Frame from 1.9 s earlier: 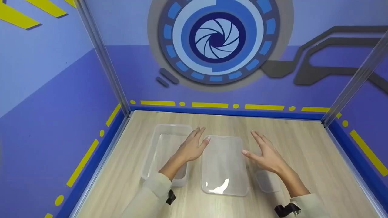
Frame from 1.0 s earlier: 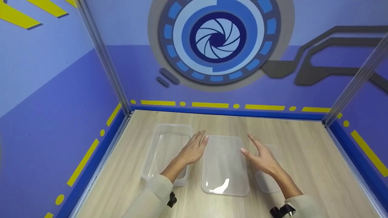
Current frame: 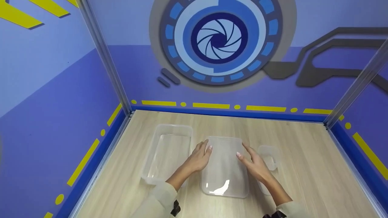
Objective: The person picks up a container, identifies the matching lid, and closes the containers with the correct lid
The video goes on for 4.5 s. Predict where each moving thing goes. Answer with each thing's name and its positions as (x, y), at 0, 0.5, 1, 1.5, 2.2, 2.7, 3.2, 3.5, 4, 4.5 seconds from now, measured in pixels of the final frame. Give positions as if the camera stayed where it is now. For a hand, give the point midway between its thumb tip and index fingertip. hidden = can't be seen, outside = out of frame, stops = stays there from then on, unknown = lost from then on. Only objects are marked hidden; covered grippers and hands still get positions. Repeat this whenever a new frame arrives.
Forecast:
right hand: (243, 150) (242, 153) (241, 157) (242, 162) (242, 162) (243, 162) (243, 163) (242, 163) (241, 162) (244, 159)

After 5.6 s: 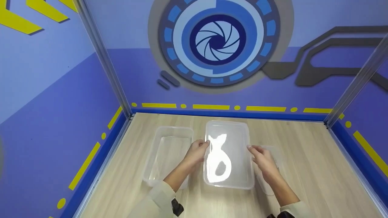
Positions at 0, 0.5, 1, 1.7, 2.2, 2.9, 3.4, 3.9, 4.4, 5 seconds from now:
large translucent rectangular lid: (228, 154) (228, 152) (227, 150) (227, 149) (226, 149) (226, 145) (227, 141) stops
right hand: (251, 148) (252, 147) (254, 145) (253, 147) (252, 147) (250, 146) (253, 145) (256, 142) (258, 142) (258, 145)

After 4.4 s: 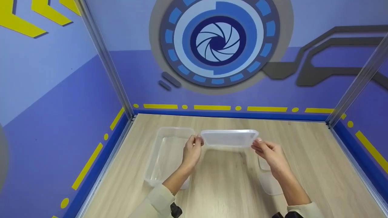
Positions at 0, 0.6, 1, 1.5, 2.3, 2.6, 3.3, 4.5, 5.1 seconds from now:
large translucent rectangular lid: (228, 139) (229, 141) (231, 141) (232, 143) (227, 149) (227, 151) (224, 151) (205, 144) (196, 140)
left hand: (203, 142) (204, 143) (205, 144) (208, 146) (205, 148) (205, 149) (202, 148) (184, 142) (175, 137)
right hand: (258, 142) (259, 145) (258, 144) (259, 145) (253, 154) (253, 156) (250, 156) (231, 151) (222, 147)

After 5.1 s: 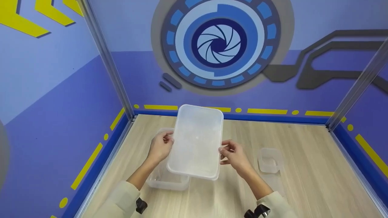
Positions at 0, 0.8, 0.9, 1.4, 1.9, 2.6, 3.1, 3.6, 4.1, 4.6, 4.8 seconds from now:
large translucent rectangular lid: (196, 141) (187, 141) (187, 141) (184, 140) (182, 140) (178, 141) (176, 141) (174, 145) (172, 147) (169, 149) (169, 149)
left hand: (175, 138) (166, 138) (166, 138) (162, 138) (161, 138) (156, 140) (155, 142) (153, 144) (151, 147) (149, 149) (148, 150)
right hand: (221, 149) (212, 148) (212, 148) (209, 148) (206, 147) (202, 146) (200, 145) (198, 148) (196, 150) (193, 154) (193, 154)

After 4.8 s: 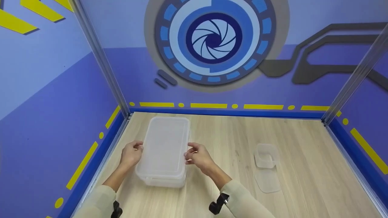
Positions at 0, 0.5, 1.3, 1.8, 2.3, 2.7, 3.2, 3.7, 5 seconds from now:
left hand: (144, 148) (146, 148) (147, 151) (148, 151) (148, 152) (148, 153) (148, 153) (148, 154) (189, 146)
right hand: (189, 151) (190, 153) (190, 155) (191, 156) (191, 155) (190, 156) (190, 156) (190, 156) (207, 152)

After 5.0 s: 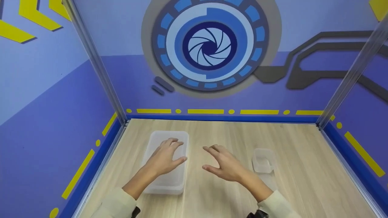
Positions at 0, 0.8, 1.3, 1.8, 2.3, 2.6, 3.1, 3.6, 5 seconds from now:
left hand: (187, 152) (199, 148) (206, 151) (210, 151) (219, 155) (224, 158) (232, 166) (238, 169) (261, 186)
right hand: (205, 158) (223, 156) (231, 153) (239, 151) (248, 151) (252, 153) (255, 157) (257, 164) (266, 183)

